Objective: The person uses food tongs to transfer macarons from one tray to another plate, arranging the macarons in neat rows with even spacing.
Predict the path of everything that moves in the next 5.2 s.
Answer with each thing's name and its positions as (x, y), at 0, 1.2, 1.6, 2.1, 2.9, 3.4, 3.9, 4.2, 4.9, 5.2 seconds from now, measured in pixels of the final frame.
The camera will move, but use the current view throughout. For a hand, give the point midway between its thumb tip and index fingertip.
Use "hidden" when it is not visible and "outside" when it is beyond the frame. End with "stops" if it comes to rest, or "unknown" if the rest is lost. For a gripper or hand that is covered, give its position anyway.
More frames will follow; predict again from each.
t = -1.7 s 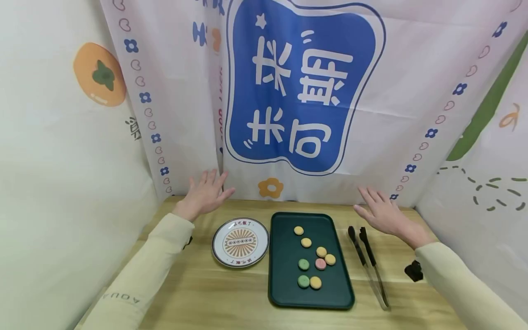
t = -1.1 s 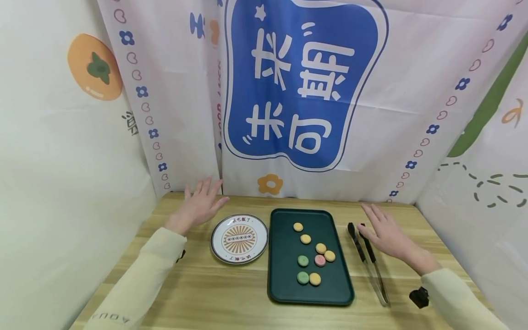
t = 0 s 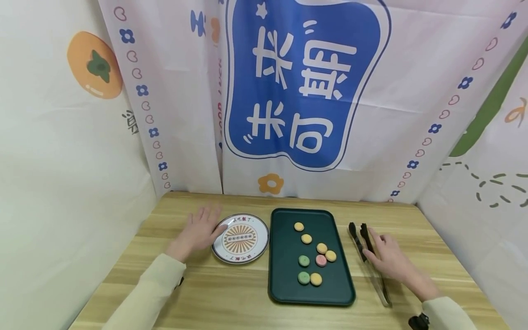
metal tongs with black tips: (370, 261) (370, 262) (371, 262) (372, 261) (376, 257) (374, 249) (368, 247) (361, 247) (346, 244) (340, 241)
left hand: (217, 215) (217, 229) (214, 232) unknown
right hand: (358, 238) (357, 252) (358, 252) (359, 251) (365, 252) (366, 246) (358, 244) (351, 244) (336, 243) (329, 241)

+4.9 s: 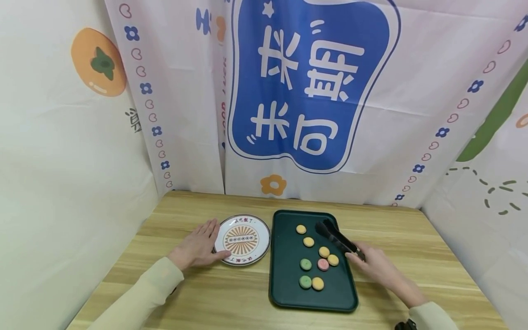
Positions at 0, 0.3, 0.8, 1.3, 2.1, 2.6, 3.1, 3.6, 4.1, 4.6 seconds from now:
metal tongs with black tips: (350, 248) (343, 245) (335, 242) (332, 241) (329, 242) (327, 242) (328, 241) (323, 238) (316, 236) (303, 233)
right hand: (339, 247) (332, 245) (327, 241) (322, 243) (319, 246) (319, 247) (319, 247) (314, 244) (306, 242) (293, 238)

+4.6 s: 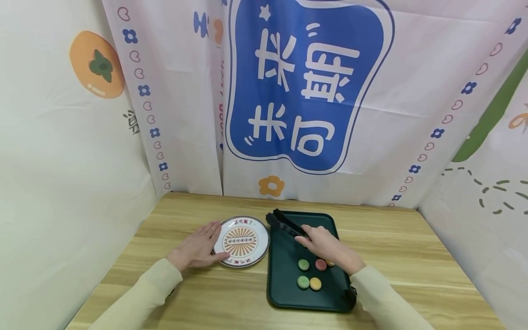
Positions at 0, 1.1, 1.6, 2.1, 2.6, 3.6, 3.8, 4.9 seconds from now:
metal tongs with black tips: (300, 233) (276, 235) (272, 235) (267, 236) (266, 236) (282, 236) (285, 237) (300, 247)
right hand: (290, 238) (267, 239) (264, 239) (260, 240) (258, 236) (274, 238) (277, 238) (294, 249)

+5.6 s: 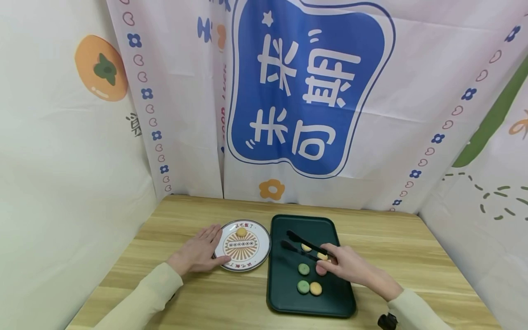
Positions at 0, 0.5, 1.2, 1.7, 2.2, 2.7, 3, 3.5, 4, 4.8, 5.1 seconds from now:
metal tongs with black tips: (318, 253) (326, 252) (332, 254) (332, 255) (333, 257) (333, 257) (331, 256) (324, 253) (313, 249) (293, 245) (286, 243)
right hand: (310, 256) (320, 256) (324, 256) (325, 258) (325, 257) (324, 258) (321, 256) (316, 252) (305, 250) (286, 245) (278, 245)

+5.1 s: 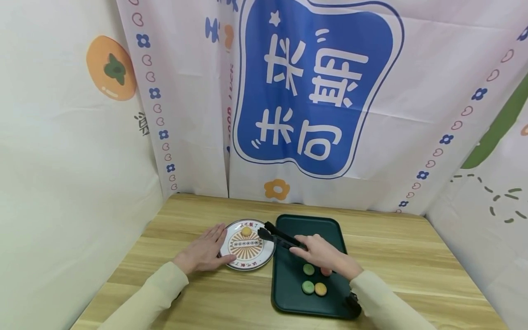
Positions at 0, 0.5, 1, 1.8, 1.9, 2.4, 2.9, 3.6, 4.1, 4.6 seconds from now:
metal tongs with black tips: (291, 243) (284, 240) (282, 240) (280, 239) (280, 239) (286, 236) (292, 238) (300, 241) (313, 243) (326, 243)
right hand: (283, 245) (276, 244) (273, 242) (273, 237) (272, 237) (276, 239) (283, 239) (293, 241) (306, 243) (318, 247)

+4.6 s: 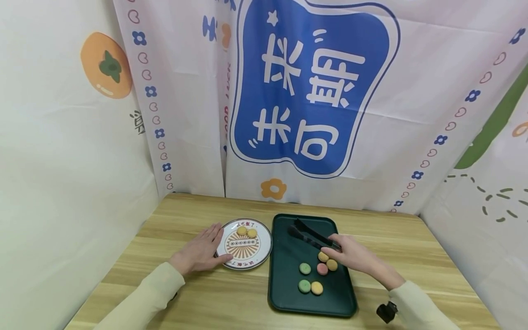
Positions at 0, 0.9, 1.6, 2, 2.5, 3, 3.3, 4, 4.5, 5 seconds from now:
metal tongs with black tips: (323, 242) (339, 254) (347, 261) (352, 264) (351, 266) (351, 266) (350, 266) (345, 263) (336, 260) (327, 258)
yellow macaron: (323, 256) (323, 256) (323, 256) (323, 256) (323, 256) (325, 254) (322, 252) (315, 248) (310, 245) (300, 243)
right hand: (315, 246) (331, 257) (339, 264) (344, 268) (343, 270) (344, 274) (344, 274) (336, 267) (329, 266) (319, 263)

